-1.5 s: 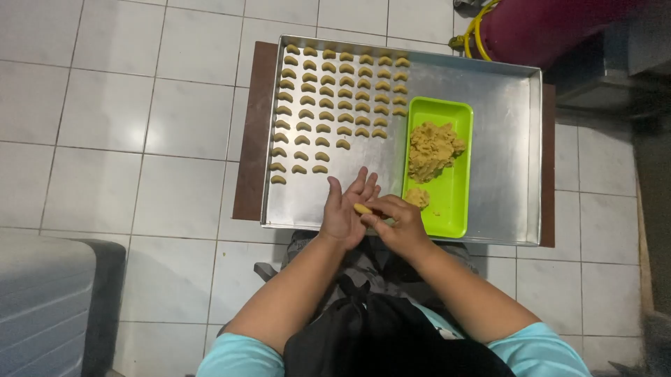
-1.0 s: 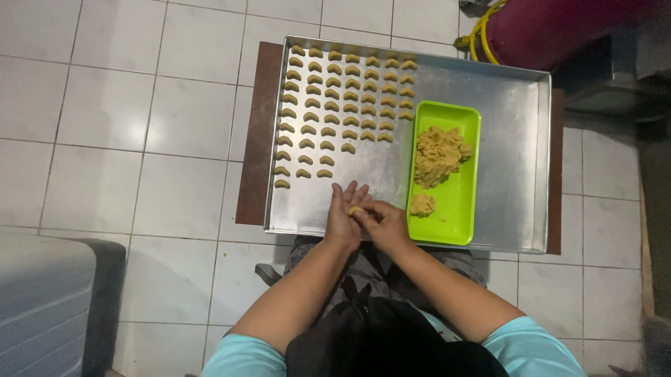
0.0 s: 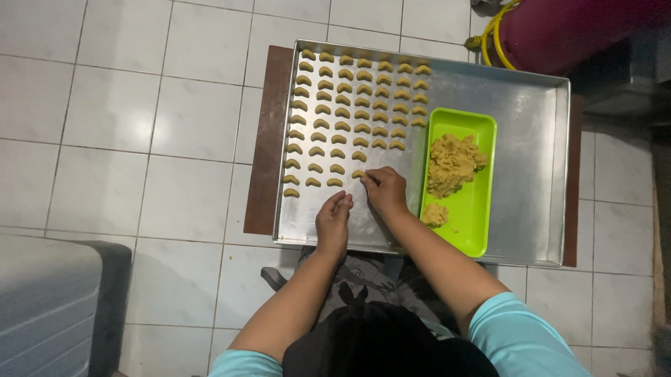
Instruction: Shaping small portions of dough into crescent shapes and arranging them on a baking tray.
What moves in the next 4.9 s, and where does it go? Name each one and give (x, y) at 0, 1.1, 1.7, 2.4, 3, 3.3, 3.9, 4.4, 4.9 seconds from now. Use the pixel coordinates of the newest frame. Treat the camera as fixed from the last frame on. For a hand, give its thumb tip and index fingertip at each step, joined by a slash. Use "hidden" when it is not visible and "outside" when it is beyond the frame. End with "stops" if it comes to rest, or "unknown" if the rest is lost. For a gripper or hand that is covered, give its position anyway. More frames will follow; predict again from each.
small crescent dough piece: hidden hidden (460, 224) (421, 231) (377, 239) (384, 238) hidden hidden hidden
left hand: (348, 201)/(344, 192) (413, 234)/(403, 220) (396, 217)/(385, 209) (366, 199)/(360, 192) (367, 193)/(402, 194) (358, 193)/(415, 201) (378, 284)/(381, 207) (359, 203)/(401, 202) (351, 202)/(419, 208)
right hand: (364, 177)/(367, 172) (434, 222)/(434, 212) (460, 229)/(462, 220) (444, 226)/(446, 224) (396, 254)/(379, 238) (410, 225)/(402, 211) (378, 247)/(396, 195) (367, 297)/(383, 219) (363, 289)/(378, 219)

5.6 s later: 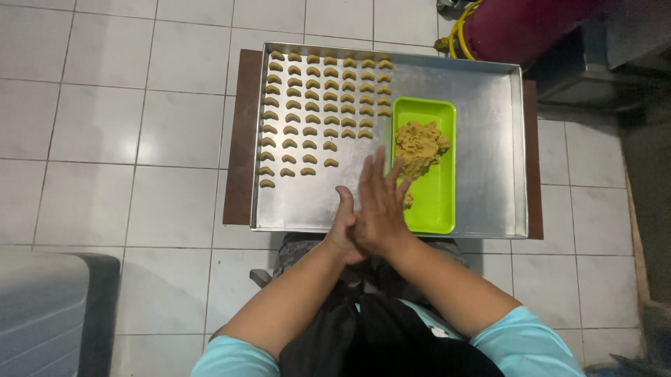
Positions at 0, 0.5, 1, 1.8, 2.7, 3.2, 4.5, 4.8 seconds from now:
small crescent dough piece: hidden (367, 224) hidden hidden hidden (365, 212) (352, 209) (339, 198)
left hand: (331, 176)/(397, 181) (314, 180)/(386, 182) (328, 175)/(393, 180) (315, 187)/(369, 173) (322, 192)/(381, 176) (322, 190)/(363, 172) (334, 183)/(351, 174) (309, 181)/(325, 175)
right hand: (343, 216)/(367, 157) (364, 203)/(375, 154) (347, 222)/(365, 158) (364, 218)/(381, 159) (370, 191)/(391, 151) (369, 190)/(391, 150) (350, 212)/(349, 206) (341, 200)/(341, 194)

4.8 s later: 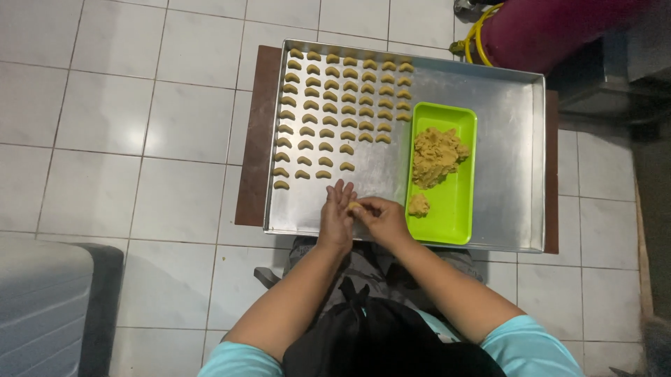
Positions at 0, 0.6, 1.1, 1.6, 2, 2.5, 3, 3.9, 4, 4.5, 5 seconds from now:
small crescent dough piece: (353, 206) (345, 179) stops
left hand: (324, 188)/(339, 181) (335, 194)/(329, 187) (340, 190)/(334, 184) (343, 189)/(338, 184) (345, 189)/(340, 184) (343, 189)/(339, 183) (362, 196)/(359, 192) (403, 207)/(394, 202) (402, 205)/(395, 201) (392, 201)/(388, 198) (366, 179)/(401, 181)
right hand: (355, 208)/(355, 202) (348, 183)/(349, 174) (350, 185)/(353, 178) (353, 171)/(356, 160) (348, 169)/(352, 161) (355, 184)/(355, 176) (422, 194)/(417, 184) (427, 213)/(427, 207) (431, 208)/(432, 205) (427, 217)/(427, 216) (397, 233)/(375, 218)

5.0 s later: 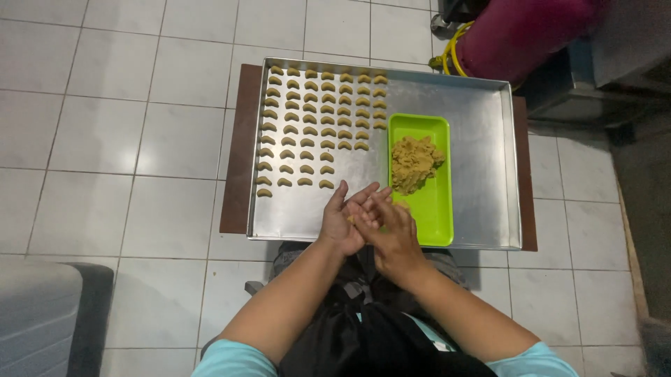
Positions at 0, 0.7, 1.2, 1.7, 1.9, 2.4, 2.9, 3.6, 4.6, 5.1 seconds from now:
left hand: (343, 182)/(378, 184) (328, 186)/(369, 186) (314, 181)/(373, 177) (318, 186)/(380, 192) (324, 189)/(380, 195) (315, 189)/(365, 187) (313, 191)/(372, 180) (325, 262)/(346, 185) (322, 187)/(359, 188) (316, 189)/(365, 180)
right hand: (373, 232)/(351, 218) (335, 265)/(339, 196) (340, 243)/(354, 187) (384, 197)/(370, 169) (366, 225)/(366, 215) (335, 270)/(332, 204) (351, 241)/(360, 185) (340, 251)/(360, 188) (326, 266)/(334, 201) (327, 267)/(340, 198)

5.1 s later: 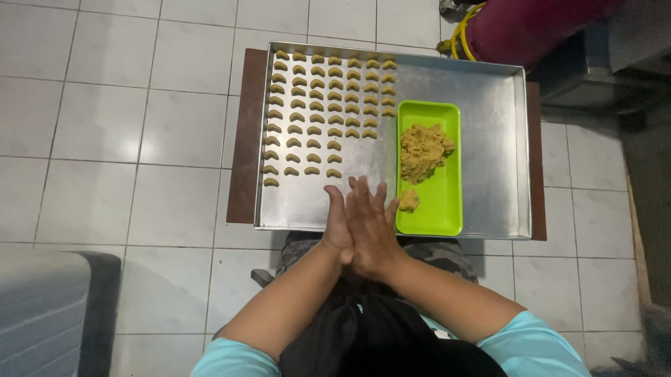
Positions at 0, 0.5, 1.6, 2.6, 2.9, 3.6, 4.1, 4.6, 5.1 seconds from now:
small crescent dough piece: hidden hidden hidden (363, 205) (356, 193) (353, 145) stops
left hand: (325, 180)/(374, 171) (327, 196)/(386, 182) (329, 183)/(367, 175) (352, 171)/(366, 165) (336, 170)/(349, 169) (341, 181)/(343, 180) (349, 185)/(352, 185) (380, 194)/(382, 195) (378, 193)/(381, 196)
right hand: (337, 260)/(349, 190) (370, 198)/(392, 148) (348, 223)/(366, 172) (360, 211)/(361, 203) (358, 197)/(358, 190) (352, 153)/(358, 142) (405, 176)/(404, 167) (409, 209)/(408, 193) (416, 208)/(417, 213)

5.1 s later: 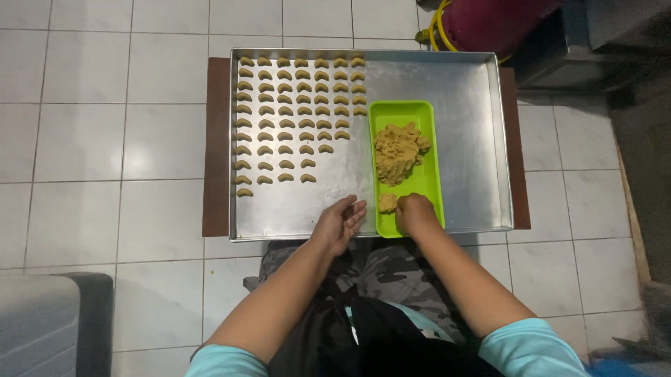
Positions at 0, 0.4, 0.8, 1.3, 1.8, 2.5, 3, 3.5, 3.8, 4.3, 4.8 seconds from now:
small dough piece: hidden (362, 210) (337, 222) hidden hidden hidden hidden hidden (349, 236) hidden hidden
left hand: (354, 196)/(358, 198) (327, 178)/(362, 181) (316, 184)/(359, 182) (315, 190)/(364, 191) (308, 252)/(338, 171) (303, 194)/(359, 187) (312, 193)/(369, 189) (314, 195)/(380, 193) (292, 189)/(362, 173) (300, 173)/(362, 168) (310, 202)/(353, 177)
right hand: (398, 206)/(400, 211) (381, 227)/(362, 201) (365, 232)/(353, 232) (346, 196)/(362, 157) (325, 242)/(349, 179) (341, 227)/(367, 164) (343, 220)/(373, 158) (336, 224)/(367, 158) (337, 234)/(354, 183) (320, 240)/(332, 175) (317, 285)/(331, 202)

